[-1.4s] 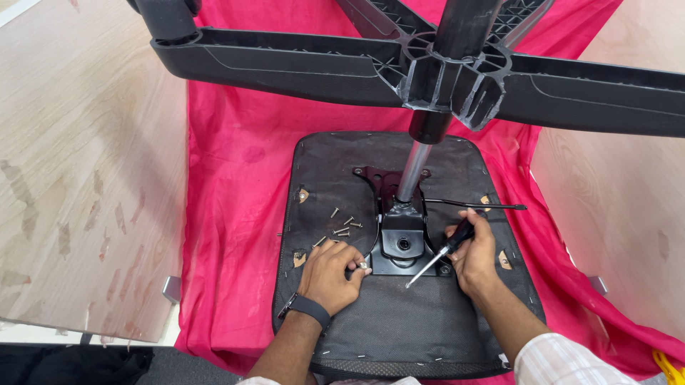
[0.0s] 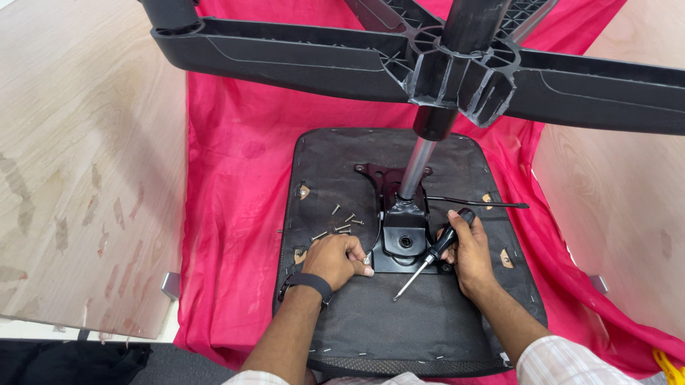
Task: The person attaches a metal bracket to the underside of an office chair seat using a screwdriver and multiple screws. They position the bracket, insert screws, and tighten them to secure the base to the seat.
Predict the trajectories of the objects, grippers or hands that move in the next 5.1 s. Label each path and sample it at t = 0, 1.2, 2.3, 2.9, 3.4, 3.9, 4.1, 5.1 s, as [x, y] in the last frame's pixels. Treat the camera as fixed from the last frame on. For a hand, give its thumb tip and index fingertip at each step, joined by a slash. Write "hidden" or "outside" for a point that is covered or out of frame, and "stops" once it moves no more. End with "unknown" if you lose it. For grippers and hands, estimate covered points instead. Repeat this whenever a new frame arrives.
black-handled screwdriver: [435, 253] [435, 253] [436, 254] [437, 253] [438, 252] [424, 222] [424, 214] [408, 212]
left hand: [371, 274]/[360, 264] [374, 274]/[362, 265] [369, 266]/[371, 260] [377, 266]/[361, 261] [372, 264]/[378, 257] [373, 266]/[369, 260] stops
right hand: [454, 213]/[453, 224] [453, 212]/[453, 221] [452, 213]/[452, 223] [451, 212]/[451, 222] [454, 211]/[454, 221] [442, 191]/[445, 184] [442, 182]/[448, 180] [412, 186]/[426, 175]

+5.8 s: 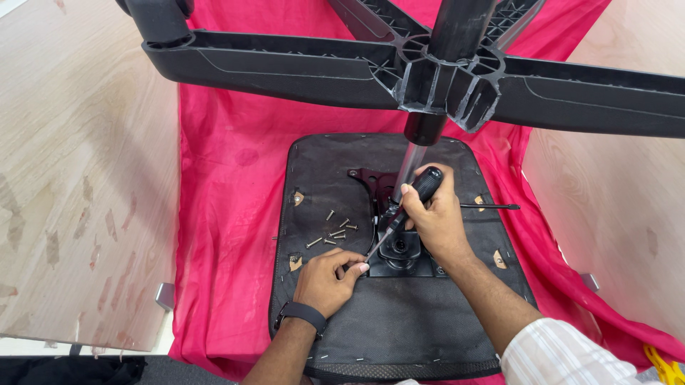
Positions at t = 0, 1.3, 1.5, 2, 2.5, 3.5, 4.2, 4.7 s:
black-handled screwdriver: [404, 213] [381, 225] [384, 227] [374, 228] [379, 220] [373, 226] [369, 215] [360, 215]
silver screw: [365, 261] hidden hidden [361, 268] hidden hidden [357, 276] [357, 276]
left hand: [365, 268]/[365, 260] [371, 268]/[365, 259] [374, 267]/[369, 263] [365, 265]/[367, 264] [377, 252]/[369, 244] [381, 243]/[373, 226] [378, 223]/[362, 204] [365, 207]/[358, 196]
right hand: [405, 186]/[419, 174] [355, 220]/[376, 203] [356, 218]/[370, 200] [384, 220]/[371, 183] [350, 225]/[376, 195] [365, 200]/[350, 195] [372, 200]/[365, 175] [372, 191]/[364, 159]

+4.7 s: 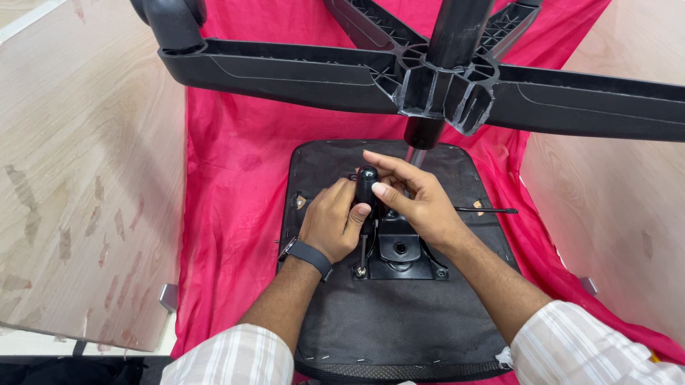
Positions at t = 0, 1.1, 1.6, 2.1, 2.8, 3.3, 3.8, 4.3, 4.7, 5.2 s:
black-handled screwdriver: [365, 211] [378, 211] [377, 212] [382, 214] [379, 218] [378, 216] [373, 217] [369, 216] stops
left hand: [370, 203]/[363, 193] [383, 222]/[367, 213] [386, 227]/[372, 212] [395, 222]/[378, 207] [392, 230]/[377, 212] [390, 230]/[367, 218] [390, 230]/[366, 223] [382, 227]/[366, 216] [388, 222]/[373, 205] [380, 219]/[363, 216]
right hand: [377, 187]/[369, 156] [377, 205]/[375, 175] [384, 195]/[369, 163] [373, 207]/[386, 174] [372, 202]/[380, 179] [366, 209]/[382, 182] [371, 207]/[372, 179] [372, 209]/[365, 182] [368, 203]/[377, 179] [376, 197]/[370, 172]

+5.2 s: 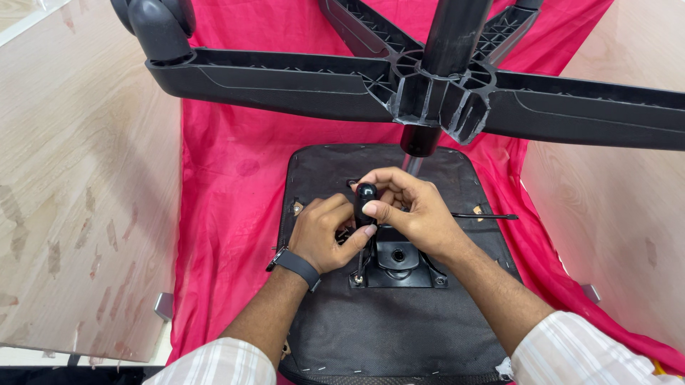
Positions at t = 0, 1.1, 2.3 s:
left hand: [372, 228]/[356, 225] [376, 238]/[349, 226] [383, 229]/[376, 222]

